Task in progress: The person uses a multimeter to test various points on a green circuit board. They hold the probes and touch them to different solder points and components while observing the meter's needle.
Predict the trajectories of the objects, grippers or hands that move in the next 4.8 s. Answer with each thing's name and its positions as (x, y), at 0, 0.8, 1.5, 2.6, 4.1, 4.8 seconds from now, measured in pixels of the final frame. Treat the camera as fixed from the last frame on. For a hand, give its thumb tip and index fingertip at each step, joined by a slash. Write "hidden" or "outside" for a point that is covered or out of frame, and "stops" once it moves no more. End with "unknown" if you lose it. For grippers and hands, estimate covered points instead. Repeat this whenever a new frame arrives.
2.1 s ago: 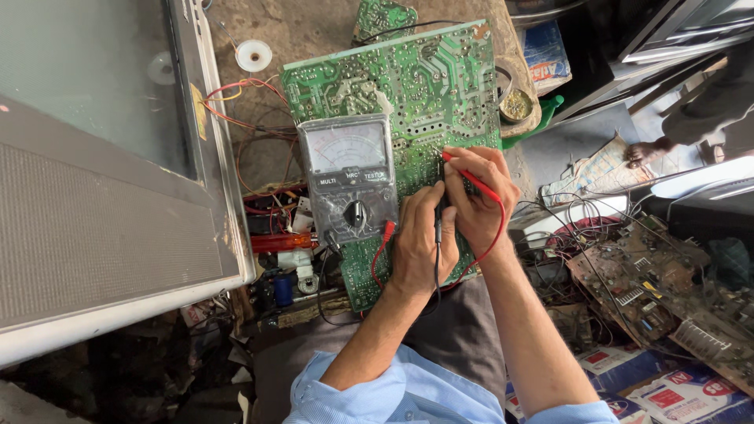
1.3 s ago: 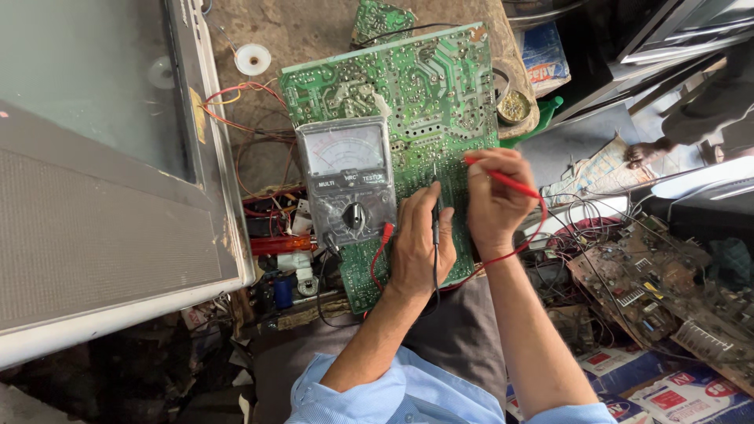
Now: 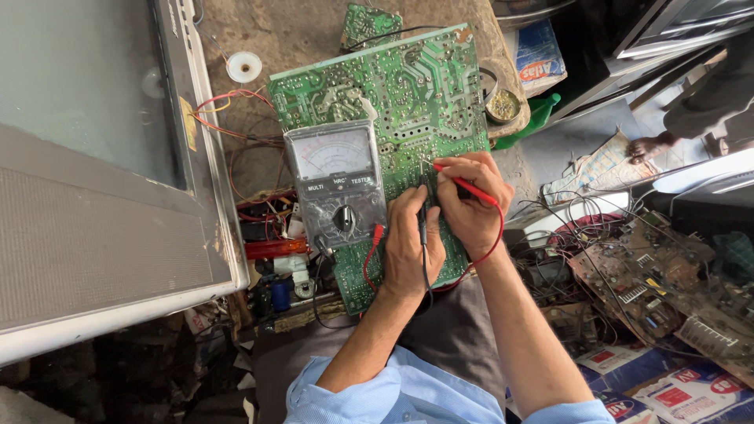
red multimeter probe: (462, 183) (461, 175) (478, 179) (458, 177) (476, 176) (470, 174)
black multimeter probe: (422, 213) (423, 213) (428, 210) (429, 208) (433, 196) (433, 195)
left hand: (435, 208)/(423, 188) (438, 207)/(424, 187) (440, 208)/(430, 180) (439, 205)/(431, 180) (443, 192)/(433, 168) (443, 191)/(434, 168)
right hand: (444, 171)/(446, 170) (445, 164)/(448, 160) (461, 167)/(465, 168) (441, 165)/(446, 161) (464, 164)/(469, 162) (456, 162)/(462, 157)

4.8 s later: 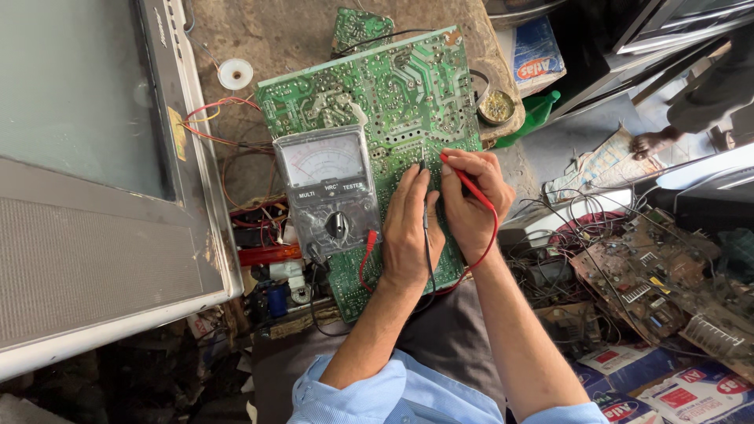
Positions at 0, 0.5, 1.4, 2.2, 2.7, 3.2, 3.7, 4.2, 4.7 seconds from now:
red multimeter probe: (461, 175) (459, 177) (473, 163) (462, 169) (460, 168) (458, 172) (443, 180) stops
left hand: (434, 193)/(424, 171) (434, 194)/(424, 171) (436, 194)/(427, 168) (434, 194)/(424, 170) (433, 193)/(423, 169) (425, 194)/(409, 168) stops
right hand: (447, 164)/(452, 159) (447, 165)/(448, 162) (461, 156)/(470, 152) (444, 163)/(449, 156) (444, 163)/(449, 160) (444, 167)/(451, 160) (434, 176)/(437, 165) stops

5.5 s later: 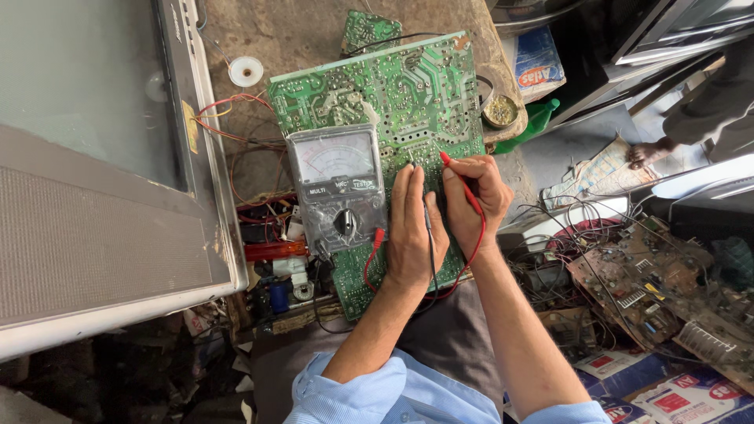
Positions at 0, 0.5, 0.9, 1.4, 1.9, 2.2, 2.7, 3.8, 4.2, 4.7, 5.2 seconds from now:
red multimeter probe: (457, 177) (451, 177) (457, 179) (450, 178) (448, 179) (483, 166) (479, 162) (468, 136) (466, 133) (464, 139) (495, 152)
black multimeter probe: (422, 198) (421, 197) (420, 198) (420, 197) (421, 196) (427, 194) (444, 170) (443, 168) (444, 164) (442, 169) (440, 170)
left hand: (430, 196)/(416, 167) (429, 196)/(416, 167) (429, 196)/(414, 167) (428, 194)/(415, 166) (429, 194)/(416, 166) (438, 195)/(427, 168) (457, 166)/(447, 140) (448, 159)/(449, 143) (448, 160)/(447, 141) (445, 163)/(446, 146) (448, 158)/(446, 140)
right hand: (450, 168)/(455, 167) (441, 169)/(445, 165) (449, 168)/(453, 167) (439, 170)/(444, 166) (439, 174)/(442, 168) (474, 159)/(485, 154) (468, 157)/(483, 148) (457, 130)/(465, 121) (457, 127)/(463, 119) (456, 132)/(459, 125) (493, 154)/(497, 143)

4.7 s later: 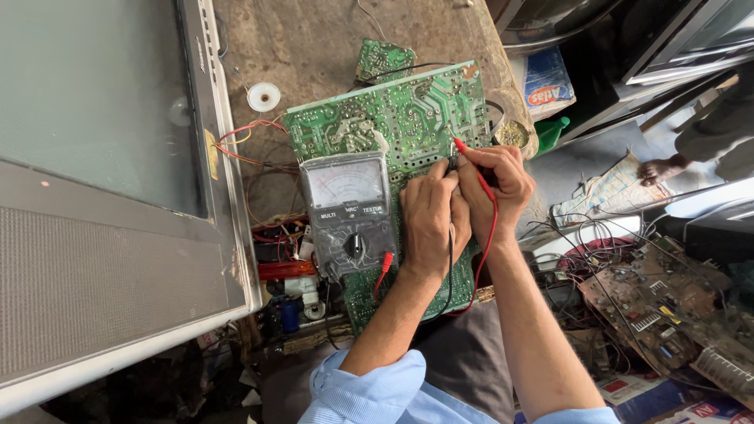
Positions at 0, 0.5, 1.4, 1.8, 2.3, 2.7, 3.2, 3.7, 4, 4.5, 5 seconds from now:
red multimeter probe: (472, 166) (504, 179) (457, 308) (459, 278) (458, 279) (462, 259) (464, 234) (467, 237) (469, 234) (456, 222) (455, 221)
black multimeter probe: (451, 197) (449, 199) (399, 328) (400, 324) (417, 280) (422, 276) (424, 262) (427, 249) stops
left hand: (454, 190)/(455, 174) (457, 186)/(455, 170) (406, 325)/(403, 313) (410, 319)/(406, 304) (427, 278)/(420, 258) (430, 276)/(425, 256) (435, 261)/(427, 239) (439, 244)/(430, 224) stops
right hand: (465, 159)/(467, 153) (501, 181)/(506, 171) (448, 300)/(456, 295) (452, 275)/(459, 263) (447, 270)/(457, 261) (454, 256)/(459, 245) (458, 235)/(464, 225) (456, 233)/(469, 223) (458, 229)/(471, 219) (443, 211)/(447, 209) (443, 212)/(443, 208)

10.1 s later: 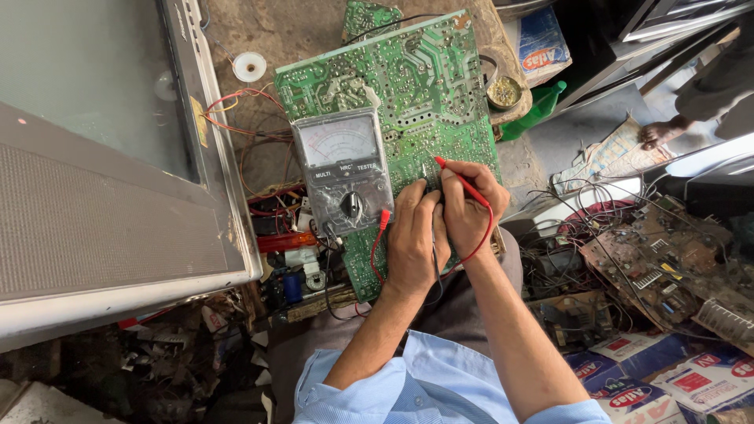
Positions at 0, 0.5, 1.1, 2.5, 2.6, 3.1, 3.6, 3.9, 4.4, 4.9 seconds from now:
black multimeter probe: (431, 210) (431, 210) (431, 210) (432, 194) stops
left hand: (439, 208)/(434, 190) (439, 207)/(434, 189) (439, 206)/(433, 190) (442, 189)/(436, 172) stops
right hand: (449, 170)/(449, 165) (455, 166)/(456, 162) (457, 168)/(458, 165) (456, 166)/(458, 153) (455, 165)/(457, 154) (451, 166)/(450, 156) (451, 167)/(449, 157) (453, 163)/(462, 158) (450, 166)/(450, 156) (454, 165)/(459, 158)

